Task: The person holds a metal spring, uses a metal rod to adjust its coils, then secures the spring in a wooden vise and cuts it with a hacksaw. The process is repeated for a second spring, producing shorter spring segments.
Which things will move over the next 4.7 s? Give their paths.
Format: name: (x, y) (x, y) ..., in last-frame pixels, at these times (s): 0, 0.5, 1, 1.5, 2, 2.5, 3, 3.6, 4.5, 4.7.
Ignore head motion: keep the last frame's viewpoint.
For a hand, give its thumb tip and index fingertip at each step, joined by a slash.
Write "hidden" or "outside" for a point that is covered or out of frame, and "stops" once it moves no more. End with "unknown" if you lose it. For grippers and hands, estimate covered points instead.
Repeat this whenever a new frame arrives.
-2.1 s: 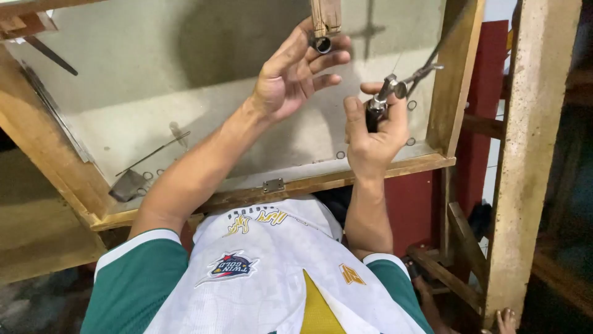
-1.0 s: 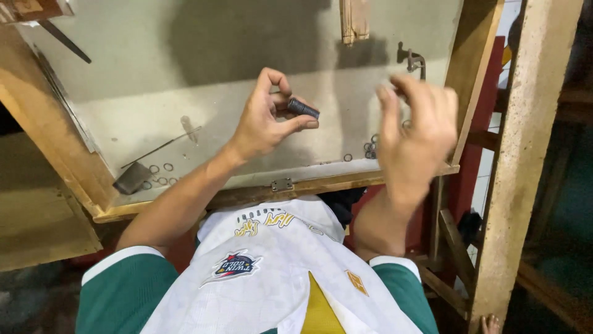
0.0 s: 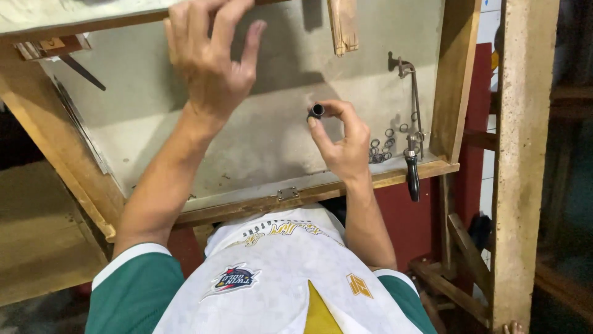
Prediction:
black coiled metal spring: (317, 111) (336, 156) (359, 127) (350, 144) (352, 147) (353, 154) (352, 156) (351, 158) stops
small metal ring: hidden hidden (318, 110) (328, 132) hidden hidden hidden hidden hidden hidden
left hand: (258, 16)/(249, 4) (279, 57)/(279, 57) (313, 116)/(313, 106) (326, 145)/(325, 135) (331, 154)/(330, 142) (332, 158)/(333, 149) (333, 161)/(333, 154) (333, 164)/(332, 157) stops
right hand: (313, 118)/(318, 105) (330, 157)/(339, 153) (351, 131)/(361, 114) (342, 149)/(357, 131) (346, 153)/(361, 137) (349, 158)/(360, 147) (344, 160)/(356, 149) (343, 162)/(354, 151) (340, 160)/(351, 151) (338, 159)/(348, 151)

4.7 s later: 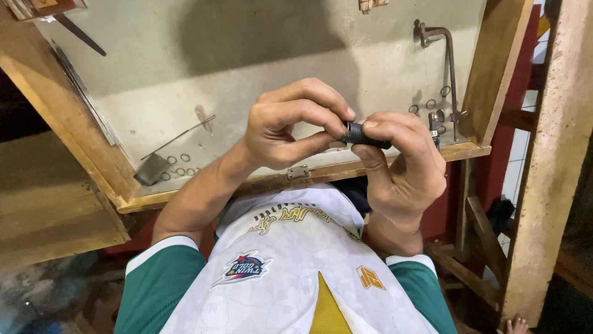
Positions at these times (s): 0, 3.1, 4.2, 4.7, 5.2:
black coiled metal spring: (366, 135) (332, 109) (346, 125) (349, 125) (352, 92)
long thin metal rod (file): hidden hidden (492, 166) (488, 178) (436, 199)
left hand: (345, 139)/(344, 136) (312, 111)/(311, 103) (315, 134)/(317, 132) (320, 130)/(319, 127) (329, 102)/(326, 95)

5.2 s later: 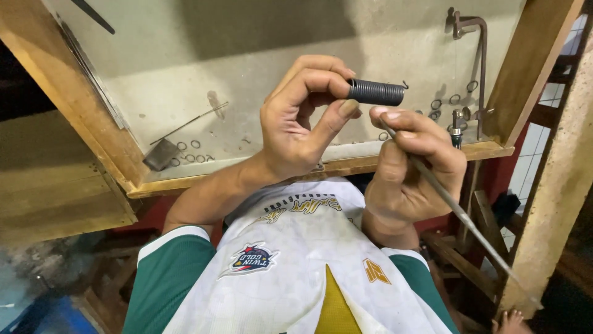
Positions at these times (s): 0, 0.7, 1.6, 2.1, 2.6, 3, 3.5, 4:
black coiled metal spring: (376, 92) (379, 92) (378, 92) (375, 94) (383, 97) (380, 130) (378, 162) (377, 165)
long thin metal rod (file): (461, 213) (435, 213) (440, 215) (446, 215) (462, 217) (422, 191) (398, 213) (399, 210)
left hand: (350, 102)/(347, 93) (352, 106)/(350, 97) (352, 107)/(350, 99) (354, 106)/(351, 98) (360, 104)/(356, 94) (363, 124)/(361, 116) (362, 152)/(365, 146) (363, 155)/(365, 147)
right hand: (395, 138)/(408, 143) (373, 124)/(387, 127) (373, 121)/(383, 124) (374, 118)/(381, 119) (438, 140)/(437, 137) (381, 152)/(417, 132) (368, 164)/(401, 171) (365, 167)/(397, 174)

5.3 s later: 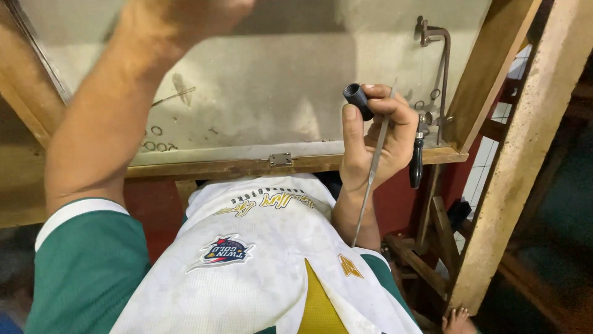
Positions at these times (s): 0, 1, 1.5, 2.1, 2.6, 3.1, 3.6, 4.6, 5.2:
black coiled metal spring: (359, 101) (331, 91) (319, 61) (333, 56) (342, 42) (353, 10) (353, 2) (347, 6) (348, 3)
long thin metal rod (file): (375, 163) (382, 149) hidden hidden hidden hidden hidden hidden hidden
left hand: (328, 64)/(325, 55) (326, 78)/(341, 71) (312, 65)/(316, 23) (324, 73)/(334, 31) (336, 58)/(341, 18) (346, 26)/outside (353, 22)/(343, 5) (342, 15)/(329, 22) (345, 13)/(336, 16)
right hand: (351, 104)/(373, 106) (328, 101)/(345, 74) unknown

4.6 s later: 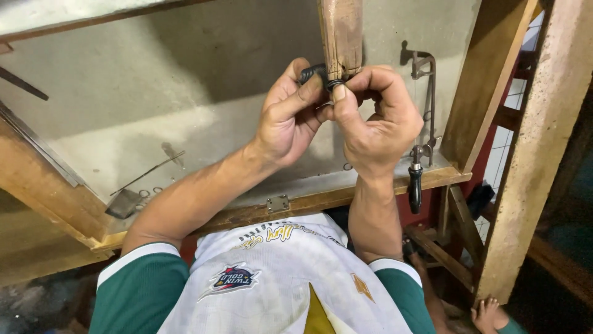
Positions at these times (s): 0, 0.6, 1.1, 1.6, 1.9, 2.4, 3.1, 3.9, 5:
black coiled metal spring: (320, 74) (320, 71) (321, 73) (324, 70) (322, 64) (322, 60) (325, 64) stops
small hacksaw with black handle: (427, 126) (427, 126) (427, 126) (427, 126) (427, 126) (431, 125) (438, 88) (397, 64) (358, 101)
left hand: (316, 81)/(306, 86) (320, 77)/(311, 78) (320, 81)/(313, 79) (323, 88)/(316, 67) (330, 85)/(308, 59) (329, 84)/(314, 51) (329, 86)/(325, 45) stops
right hand: (343, 84)/(354, 83) (342, 84)/(353, 87) (342, 83)/(354, 87) (342, 83)/(354, 85) (347, 85)/(355, 86) (397, 154)/(417, 156) (381, 138)/(367, 120) (367, 116)/(360, 103) (333, 142)/(348, 120)

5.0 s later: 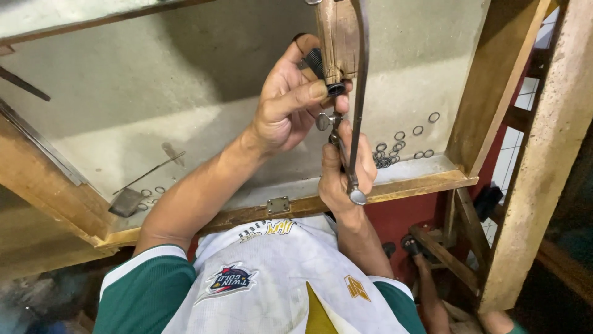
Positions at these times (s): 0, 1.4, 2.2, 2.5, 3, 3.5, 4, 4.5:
small hacksaw with black handle: (358, 104) (356, 102) (345, 103) (346, 105) (345, 106) (349, 109) (350, 104) (349, 111)
left hand: (323, 89)/(320, 48) (322, 89)/(320, 48) (322, 86)/(317, 44) (322, 85)/(318, 41) (321, 86)/(318, 40) (321, 85)/(318, 39) (323, 78)/(319, 36) (320, 80)/(317, 34)

